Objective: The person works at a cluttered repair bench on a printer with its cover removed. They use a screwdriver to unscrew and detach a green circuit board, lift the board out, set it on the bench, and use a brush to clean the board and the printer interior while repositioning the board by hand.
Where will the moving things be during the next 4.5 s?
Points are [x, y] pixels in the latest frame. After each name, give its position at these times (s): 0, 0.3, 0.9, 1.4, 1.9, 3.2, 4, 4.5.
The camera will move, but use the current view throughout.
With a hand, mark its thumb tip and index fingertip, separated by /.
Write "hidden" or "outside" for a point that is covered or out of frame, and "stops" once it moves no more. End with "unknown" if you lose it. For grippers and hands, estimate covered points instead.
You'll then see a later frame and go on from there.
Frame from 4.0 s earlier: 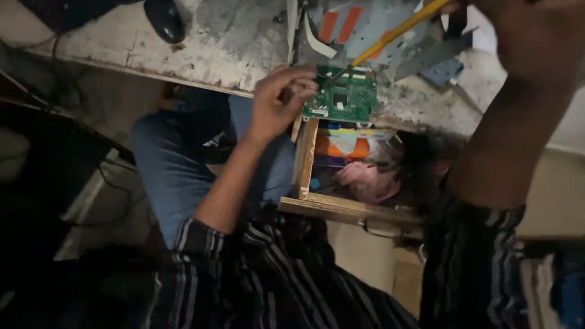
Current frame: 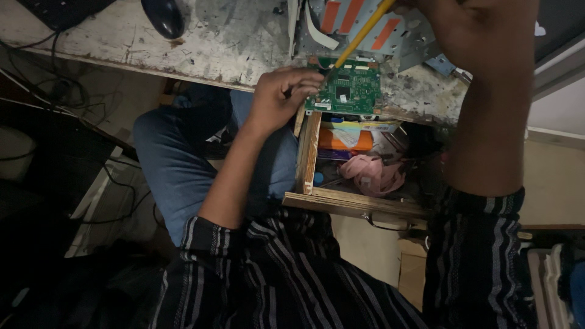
long yellow screwdriver: hidden hidden [366, 10] [342, 4] [349, 5] outside outside outside
left hand: [311, 90]/[319, 76] [313, 93]/[320, 82] [315, 96]/[320, 85] [314, 97]/[319, 86] [318, 112]/[319, 86] stops

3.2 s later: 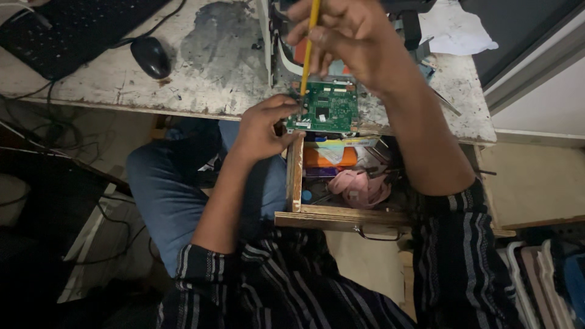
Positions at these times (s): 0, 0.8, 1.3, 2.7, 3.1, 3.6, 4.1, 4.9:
long yellow screwdriver: [312, 29] [316, 34] [306, 32] [300, 34] [301, 34] [415, 49] [443, 73] [412, 96]
left hand: [302, 135]/[301, 109] [302, 135]/[301, 108] [301, 135]/[301, 109] [300, 136]/[300, 109] [300, 135]/[300, 109] [300, 135]/[302, 109] [297, 110]/[290, 103] [302, 111]/[289, 85]
right hand: [312, 32]/[303, 18] [309, 47]/[302, 29] [302, 39]/[302, 22] [307, 42]/[298, 29] [304, 44]/[304, 34] [467, 16]/[473, 20] [436, 63]/[441, 58] [406, 87]/[416, 82]

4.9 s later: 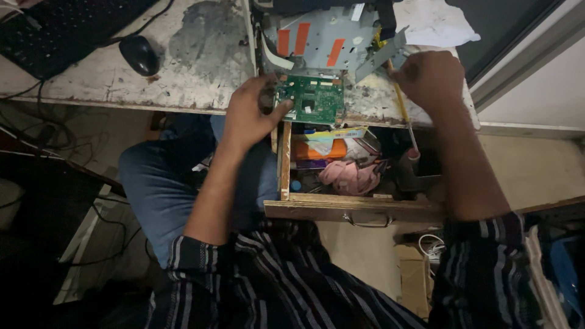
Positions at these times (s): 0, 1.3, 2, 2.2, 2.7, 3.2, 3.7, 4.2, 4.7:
green circuit board: [310, 100] [320, 97] [331, 51] [332, 49] [336, 46] stops
long yellow screwdriver: [397, 88] [380, 37] stops
left hand: [288, 104]/[275, 79] [287, 115]/[283, 98] [292, 75]/[296, 67] [297, 79]/[302, 71] [301, 82]/[306, 71] [286, 91]/[306, 70] [291, 92]/[309, 75] [294, 95]/[313, 77] [297, 95]/[314, 80]
right hand: [391, 80]/[402, 74] [349, 114]/[353, 113] [351, 92]/[365, 58] [355, 87]/[369, 52] [358, 80]/[374, 40] [361, 75]/[361, 47] [357, 81]/[359, 57] [354, 87]/[356, 65] [355, 81]/[353, 67]

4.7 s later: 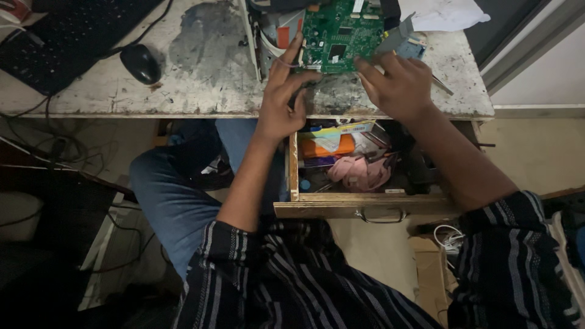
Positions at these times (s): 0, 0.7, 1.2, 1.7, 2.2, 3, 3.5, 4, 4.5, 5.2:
green circuit board: [341, 38] [341, 35] [338, 30] [339, 29] [339, 30] [341, 29] [339, 29] [331, 31] [330, 34] [326, 32]
gray printer with cover removed: [297, 9] [297, 9] [297, 9] [297, 9] [297, 9] [297, 9] [297, 9] outside outside outside
left hand: [300, 93]/[317, 76] [302, 91]/[318, 74] [309, 88]/[316, 67] [311, 86]/[315, 57] [311, 89]/[315, 59] [314, 92]/[315, 57] [318, 93]/[322, 52] [313, 93]/[315, 54] [311, 95]/[312, 54] [305, 91]/[303, 49]
right hand: [360, 74]/[357, 60] [368, 72]/[362, 54] [372, 68]/[357, 41] [361, 64]/[355, 40] [365, 66]/[358, 51] [371, 63]/[365, 52] [369, 74]/[371, 62] [349, 88]/[367, 34] [341, 89]/[354, 43] [338, 85]/[346, 44]

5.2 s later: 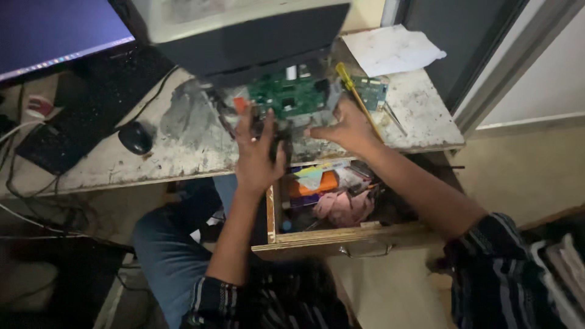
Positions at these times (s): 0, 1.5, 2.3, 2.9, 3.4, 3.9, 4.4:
green circuit board: [287, 92] [253, 109] stops
gray printer with cover removed: [254, 44] [220, 61] stops
left hand: [278, 143]/[268, 109] [260, 133]/[218, 108] [261, 131]/[221, 107] [252, 133]/[219, 111] [252, 134]/[219, 114] [251, 135]/[222, 113] [247, 133]/[224, 111]
right hand: [305, 135]/[308, 99] [296, 156]/[300, 102] [294, 154]/[295, 95] [295, 152]/[298, 96] [293, 153]/[296, 94] [291, 152]/[294, 91] [290, 150]/[294, 88]

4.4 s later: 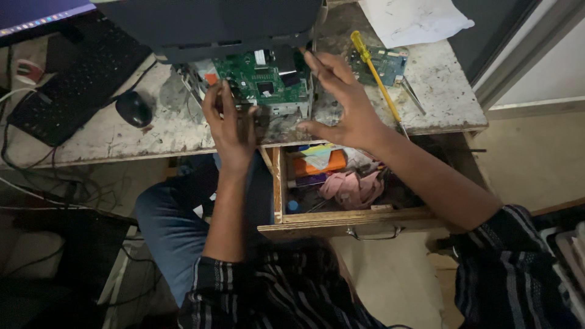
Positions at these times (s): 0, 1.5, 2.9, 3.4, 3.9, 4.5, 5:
gray printer with cover removed: [229, 26] [231, 51] [226, 49] [227, 47] [226, 47] [224, 39] [224, 39]
left hand: [253, 107]/[229, 81] [247, 102]/[220, 86] [248, 104]/[228, 89] [248, 105]/[228, 88] [249, 105]/[229, 89] [233, 147]/[228, 136] [90, 127]/[75, 119]
right hand: [300, 127]/[308, 58] [312, 114]/[320, 73] [311, 107]/[314, 63] [306, 115]/[311, 62] [309, 114]/[313, 64] [362, 80]/[365, 74] [376, 91]/[389, 71]

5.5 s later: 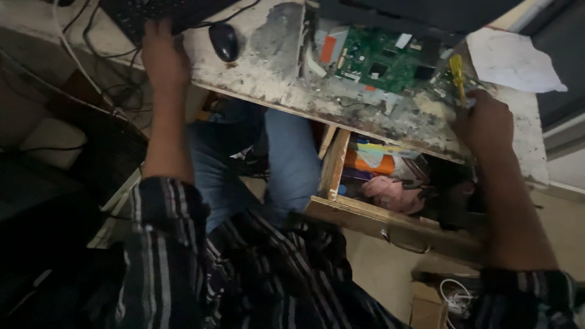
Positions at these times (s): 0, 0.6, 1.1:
long yellow screwdriver: [464, 106] [534, 82] outside
left hand: [181, 35]/[175, 19] [262, 60]/[262, 53] [367, 115]/[371, 108]
right hand: [460, 112]/[468, 100] [521, 83]/[513, 73] [548, 119]/[544, 113]

